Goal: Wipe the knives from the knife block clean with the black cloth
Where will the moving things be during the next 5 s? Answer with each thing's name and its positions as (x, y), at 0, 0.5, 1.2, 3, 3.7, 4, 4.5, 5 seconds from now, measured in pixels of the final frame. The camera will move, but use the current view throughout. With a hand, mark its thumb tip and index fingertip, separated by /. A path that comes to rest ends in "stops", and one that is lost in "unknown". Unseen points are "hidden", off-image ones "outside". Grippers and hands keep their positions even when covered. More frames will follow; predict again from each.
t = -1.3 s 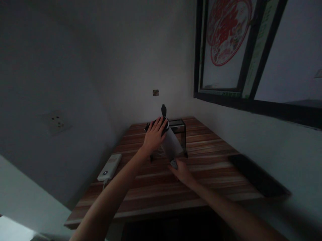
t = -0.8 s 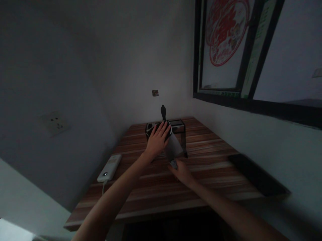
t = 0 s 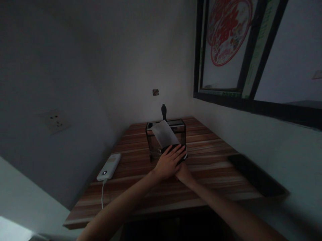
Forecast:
steel cleaver: (166, 136) (165, 134) (171, 144) hidden (164, 132) (173, 146) stops
black cloth: (175, 152) (173, 147) (159, 126) (174, 153) (169, 142) (163, 133) (161, 130) (159, 128)
left hand: (181, 165)/(187, 152) (180, 160)/(185, 148) (167, 134)/(170, 122) (180, 165)/(186, 154) (176, 154)/(181, 143) (169, 142)/(173, 131) unknown
right hand: (171, 166)/(167, 161) (171, 167)/(169, 166) (169, 165)/(172, 167) unknown

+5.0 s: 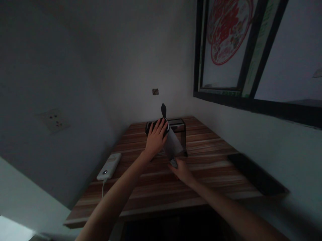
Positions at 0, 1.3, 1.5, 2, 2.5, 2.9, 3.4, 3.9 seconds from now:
steel cleaver: (172, 143) (164, 131) (163, 129) (171, 143) (172, 143) (174, 147) (166, 135) hidden
black cloth: (159, 127) (173, 148) (168, 141) (159, 125) (160, 127) (164, 134) (174, 152) (174, 151)
left hand: (167, 134)/(169, 122) (180, 161)/(185, 149) (175, 151)/(180, 139) (167, 132)/(169, 121) (168, 133)/(170, 121) (172, 143)/(176, 131) (181, 164)/(186, 152) (180, 163)/(186, 152)

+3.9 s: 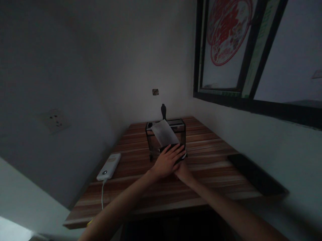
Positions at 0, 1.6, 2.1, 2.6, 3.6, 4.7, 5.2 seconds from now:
steel cleaver: hidden (174, 146) (164, 132) (166, 136) (171, 143) (163, 129) (165, 135)
black cloth: (174, 151) (163, 131) (172, 146) (174, 150) hidden (168, 140) (173, 151)
left hand: (180, 164)/(186, 153) (170, 137)/(172, 126) (180, 157)/(184, 145) (181, 163)/(186, 152) unknown

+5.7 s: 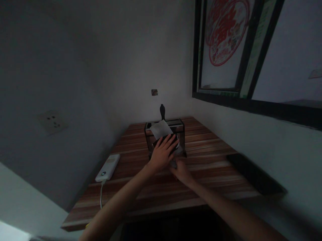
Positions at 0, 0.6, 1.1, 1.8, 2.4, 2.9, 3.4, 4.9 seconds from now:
steel cleaver: (163, 131) (170, 144) (171, 145) (162, 130) (163, 132) (163, 134) (171, 144) (165, 137)
black cloth: (168, 141) (158, 126) (158, 127) (167, 140) (169, 144) (170, 146) (158, 126) (175, 155)
left hand: (174, 153)/(179, 141) (166, 134)/(169, 123) (167, 134)/(168, 122) (176, 151)/(179, 139) unknown

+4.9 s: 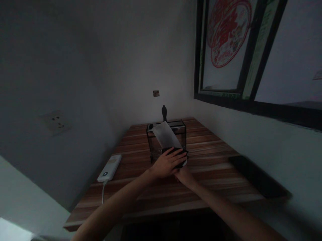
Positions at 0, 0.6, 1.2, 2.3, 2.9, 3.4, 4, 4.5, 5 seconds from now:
steel cleaver: (167, 138) (173, 146) (171, 144) (197, 102) (185, 98) (173, 99) (170, 103) (171, 111) (172, 131)
black cloth: (177, 157) (163, 133) (159, 127) (179, 176) (178, 172) stops
left hand: (179, 170)/(188, 159) (168, 143)/(174, 132) (164, 134)/(169, 124) (175, 179)/(181, 172) (176, 183)/(183, 173) stops
right hand: (171, 169)/(168, 161) (170, 166)/(173, 169) (170, 166)/(173, 169) (209, 125)/(210, 122) (203, 77)/(210, 79) (181, 75)/(184, 77) (176, 81)/(177, 83) (175, 96)/(175, 97) (176, 112)/(175, 113)

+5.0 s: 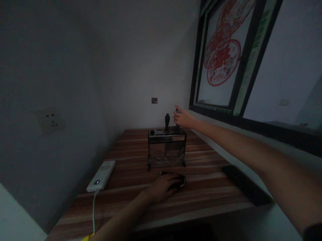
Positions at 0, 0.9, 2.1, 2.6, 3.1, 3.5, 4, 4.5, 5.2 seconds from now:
steel cleaver: (174, 139) (174, 139) (181, 133) (181, 133) (181, 133) (182, 130) (183, 130) (192, 127) (213, 124)
clear knife block with black frame: (167, 147) (167, 147) (167, 147) (167, 147) (166, 147) (166, 148) (167, 147) (175, 144) (199, 145)
left hand: (176, 191)/(183, 182) (178, 198)/(184, 182) (178, 187)/(185, 173) (149, 143)/(144, 132) (152, 150)/(151, 138) (150, 150)/(150, 140) (152, 149)/(150, 140) (161, 146)/(160, 136) (185, 145)/(181, 134)
right hand: (176, 121)/(176, 122) (177, 125)/(175, 125) (194, 131)/(191, 125) (187, 141)/(187, 135) (184, 145)/(180, 136) (183, 144)/(179, 136) (182, 144)/(180, 136) (191, 141)/(189, 134) (215, 138)/(212, 138)

